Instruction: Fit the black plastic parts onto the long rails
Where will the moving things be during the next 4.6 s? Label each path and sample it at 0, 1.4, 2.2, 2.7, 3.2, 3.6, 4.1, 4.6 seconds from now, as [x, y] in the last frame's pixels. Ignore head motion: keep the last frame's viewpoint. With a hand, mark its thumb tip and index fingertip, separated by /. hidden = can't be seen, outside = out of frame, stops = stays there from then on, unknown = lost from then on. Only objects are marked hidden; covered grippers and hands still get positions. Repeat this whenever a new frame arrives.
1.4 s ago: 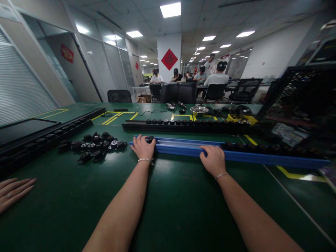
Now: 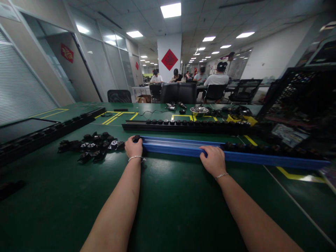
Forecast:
black plastic part: [136, 139] [123, 146] [112, 147] [109, 150] hidden hidden hidden hidden
left hand: [140, 139]/[135, 137] [128, 146]/[122, 145] [117, 149]/[112, 148] [115, 153]/[108, 150] [151, 149]/[154, 145] [157, 152]/[159, 149] [126, 148]/[132, 150] [133, 142]/[134, 142]
right hand: [203, 153]/[199, 149] [191, 156]/[197, 158] [192, 155]/[198, 158] [192, 155]/[197, 157] [213, 150]/[214, 142] [214, 150]/[217, 142] [213, 150]/[213, 141] [210, 149]/[213, 144]

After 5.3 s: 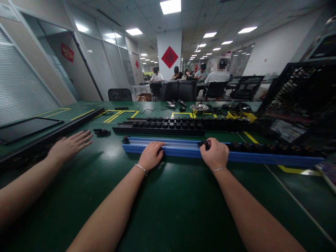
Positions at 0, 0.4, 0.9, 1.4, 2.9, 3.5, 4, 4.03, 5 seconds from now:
black plastic part: [205, 144] [199, 144] [193, 144] [191, 144] [175, 142] [167, 142] [161, 141] [161, 141] [149, 140]
left hand: [162, 150]/[166, 145] [169, 157]/[174, 148] [181, 162]/[189, 150] [194, 161]/[197, 146] [180, 153]/[181, 145] [172, 150]/[174, 144] [166, 150]/[168, 144] [166, 150]/[167, 144] [150, 148]/[154, 143]
right hand: [204, 146]/[206, 142] [204, 148]/[203, 145] [201, 150]/[198, 146] [201, 148]/[197, 143] stops

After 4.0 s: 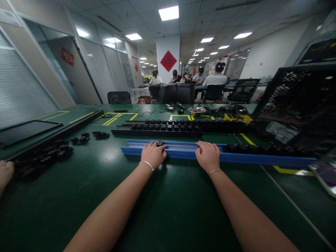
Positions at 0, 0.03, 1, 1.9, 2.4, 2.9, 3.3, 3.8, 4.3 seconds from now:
black plastic part: [160, 143] [159, 143] [147, 142] [135, 142] [129, 142] [127, 142] [126, 142] [113, 143] [94, 152]
left hand: [164, 152]/[166, 146] [164, 152]/[165, 146] [148, 151]/[152, 145] [135, 150]/[141, 144] [128, 149]/[135, 144] [128, 148]/[133, 143] [127, 148]/[131, 143] [118, 149]/[118, 142] [109, 154]/[100, 152]
right hand: [199, 148]/[195, 144] [199, 148]/[195, 145] [199, 148]/[196, 144] [199, 148]/[195, 144] [199, 148]/[195, 144] [199, 148]/[195, 144] [199, 148]/[195, 145] [198, 150]/[197, 153] [195, 151]/[197, 152]

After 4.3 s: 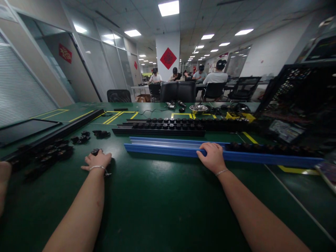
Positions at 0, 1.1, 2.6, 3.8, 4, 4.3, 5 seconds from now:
black plastic part: hidden hidden hidden [211, 145] [209, 144] [204, 143] [200, 145]
left hand: [111, 153]/[102, 151] [176, 151]/[174, 144] stops
right hand: [199, 151]/[200, 151] [199, 148]/[198, 144] [212, 146]/[215, 138] [208, 145]/[209, 138] [207, 146]/[207, 138] [208, 147]/[206, 138] [205, 147]/[205, 144]

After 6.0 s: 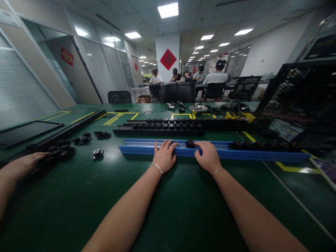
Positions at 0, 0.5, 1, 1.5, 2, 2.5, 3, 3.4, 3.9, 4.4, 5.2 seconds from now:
black plastic part: [190, 143] [186, 143] [183, 143] [179, 143] [178, 143] [174, 142] [169, 142] [165, 142] [159, 141] [153, 142] [144, 141]
left hand: [176, 155]/[177, 144] [178, 158]/[186, 146] [179, 161]/[187, 147] [180, 160]/[186, 145] [180, 157]/[184, 145] [177, 154]/[179, 144] [171, 152]/[175, 144] [167, 151]/[171, 144] [160, 151]/[165, 144] [153, 151]/[158, 143] [142, 150]/[149, 143]
right hand: [197, 150]/[193, 144] [195, 152]/[189, 143] [193, 153]/[187, 143] [189, 156]/[183, 143] [192, 153]/[190, 144] [192, 154]/[190, 145] stops

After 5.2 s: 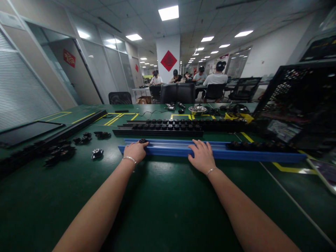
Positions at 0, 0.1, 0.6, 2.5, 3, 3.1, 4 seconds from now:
black plastic part: [143, 141] [141, 142] [135, 141] [118, 141] [105, 148] [103, 149] hidden
left hand: [141, 150]/[148, 143] [140, 150]/[147, 143] [134, 150]/[140, 142] [121, 149]/[123, 141] unknown

